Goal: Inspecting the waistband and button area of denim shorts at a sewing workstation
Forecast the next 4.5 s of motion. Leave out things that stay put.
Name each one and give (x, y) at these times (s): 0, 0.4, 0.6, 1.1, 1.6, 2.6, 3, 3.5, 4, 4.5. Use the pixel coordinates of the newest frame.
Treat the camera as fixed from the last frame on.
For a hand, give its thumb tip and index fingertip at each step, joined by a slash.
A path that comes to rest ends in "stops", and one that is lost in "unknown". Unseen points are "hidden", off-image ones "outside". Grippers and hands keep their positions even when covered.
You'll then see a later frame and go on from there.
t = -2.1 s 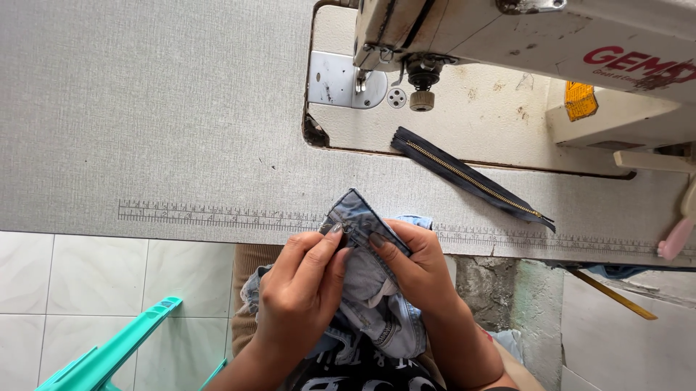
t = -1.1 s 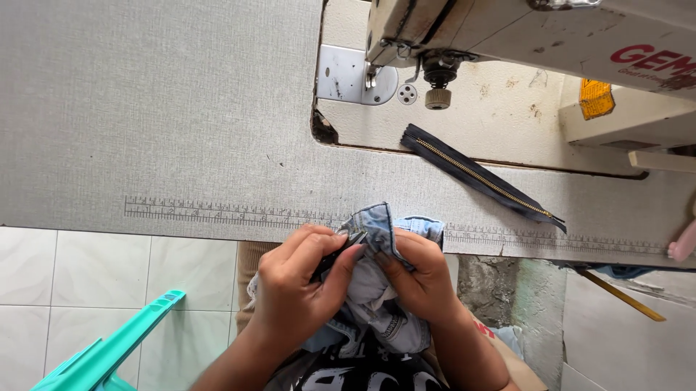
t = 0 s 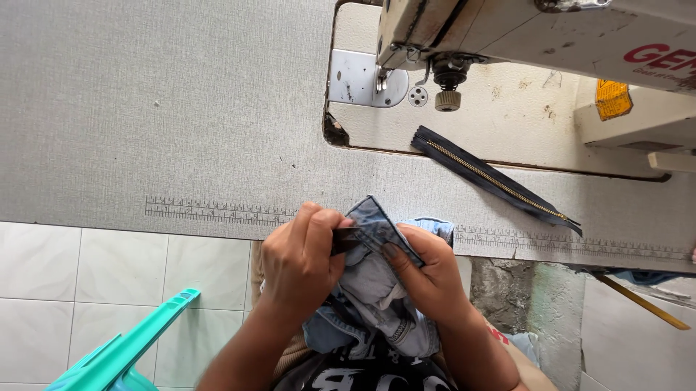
light blue denim shorts: (368, 285) (368, 284) (371, 282) (372, 285) (363, 307) (369, 306) (364, 296) (359, 289) (394, 286) (406, 263)
black thread snips: (341, 240) (306, 216) (306, 233) (323, 263) (331, 279) (323, 266) (314, 259) (413, 341) (356, 247) (378, 265)
left hand: (341, 223)/(338, 225) (332, 221)/(306, 186) (343, 241)/(316, 194) (348, 252)/(333, 205) (333, 281)/(341, 240) (342, 261)/(329, 231) (333, 252)/(316, 211) (423, 341)/(427, 283) (407, 247)/(384, 247) (400, 234)/(398, 220)
right hand: (385, 245)/(379, 252) (387, 240)/(376, 243) (388, 240)/(375, 238) (375, 240)/(375, 230) (359, 266)/(366, 265) (366, 251)/(372, 256) (375, 276)/(380, 270) (409, 348)/(404, 273) (425, 267)/(421, 242) (417, 222)/(422, 213)

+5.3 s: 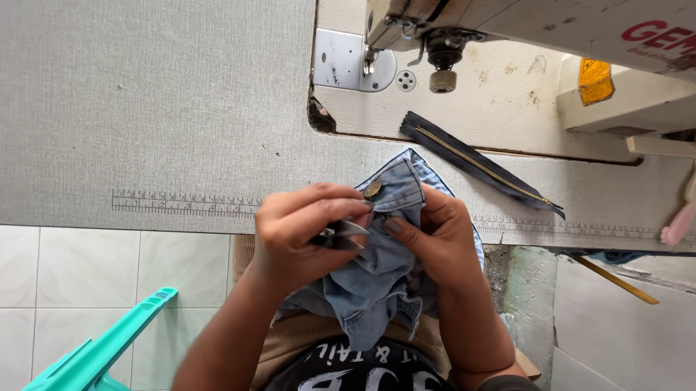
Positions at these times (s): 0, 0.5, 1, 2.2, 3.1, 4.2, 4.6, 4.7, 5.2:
light blue denim shorts: (375, 258) (385, 245) (387, 241) (375, 253) (378, 242) (368, 256) (382, 250) (386, 248) (398, 243)
black thread snips: (337, 236) (352, 224) (371, 231) (357, 225) hidden hidden hidden (349, 211) (363, 214)
left hand: (373, 216)/(367, 213) (381, 197)/(384, 192) (372, 240)/(366, 218) (368, 218)/(363, 206) (352, 188)/(369, 184) (386, 211)/(370, 222) (383, 206)/(388, 216) (384, 208)/(385, 214) (392, 212)/(400, 209)
right hand: (382, 223)/(384, 206) (391, 204)/(401, 204) (391, 194)/(404, 216) (388, 216)/(394, 219) (387, 223)/(389, 200) (405, 245)/(396, 210) (419, 234)/(405, 211) (422, 236)/(410, 212) (429, 202)/(402, 198)

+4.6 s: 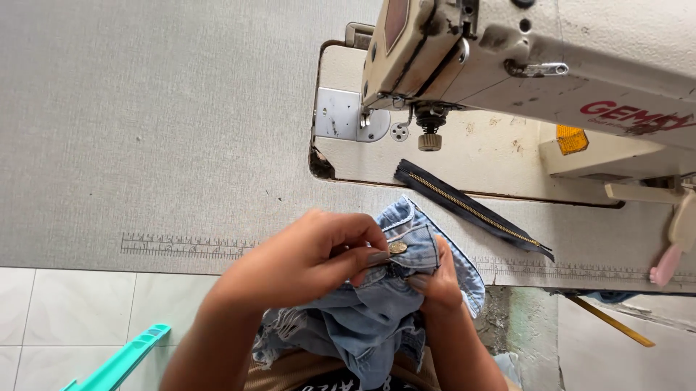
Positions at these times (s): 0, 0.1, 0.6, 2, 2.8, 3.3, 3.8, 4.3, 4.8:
light blue denim shorts: (375, 295) (379, 294) (390, 287) (397, 279) (397, 276) (397, 277) (401, 274) stops
black thread snips: hidden (343, 259) (357, 262) (378, 261) (384, 250) (382, 254) (380, 257) (390, 252) (389, 252)
left hand: (375, 255)/(380, 264) (375, 257)/(377, 262) (384, 260)/(391, 257) (386, 273)/(367, 247) (393, 268)/(369, 249) (391, 265)/(368, 251) (388, 264)/(374, 246) (395, 266)/(377, 250) (396, 262)/(379, 246)
right hand: (411, 278)/(398, 255) (414, 280)/(402, 255) (420, 246)/(395, 241) (403, 240)/(390, 236) (400, 243)/(389, 239) (398, 248)/(389, 240) (404, 240)/(391, 236) stops

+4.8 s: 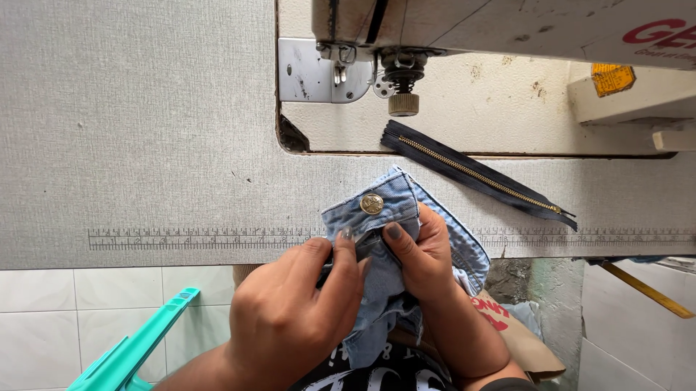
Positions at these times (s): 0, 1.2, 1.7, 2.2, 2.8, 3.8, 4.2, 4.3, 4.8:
light blue denim shorts: (385, 266) (381, 270) (382, 262) (382, 262) (380, 262) (374, 275) (365, 289) stops
black thread snips: (360, 250) (375, 236) (357, 252) (356, 246) (357, 241) (347, 247) (330, 248) (323, 252) (322, 260)
left hand: (368, 262)/(349, 243) (371, 253)/(362, 229) (363, 265)/(341, 247) (366, 255)/(342, 240) (363, 248)/(347, 240) (353, 244)/(358, 212) (348, 251)/(342, 247) (356, 252)/(347, 256) (356, 254)/(353, 251)
right hand: (389, 226)/(378, 218) (380, 230)/(370, 232) (384, 225)/(373, 223) (383, 227)/(376, 220) (388, 228)/(380, 227) (376, 242)/(374, 225) (375, 267)/(377, 249) (378, 273)/(380, 257) (388, 244)/(381, 247)

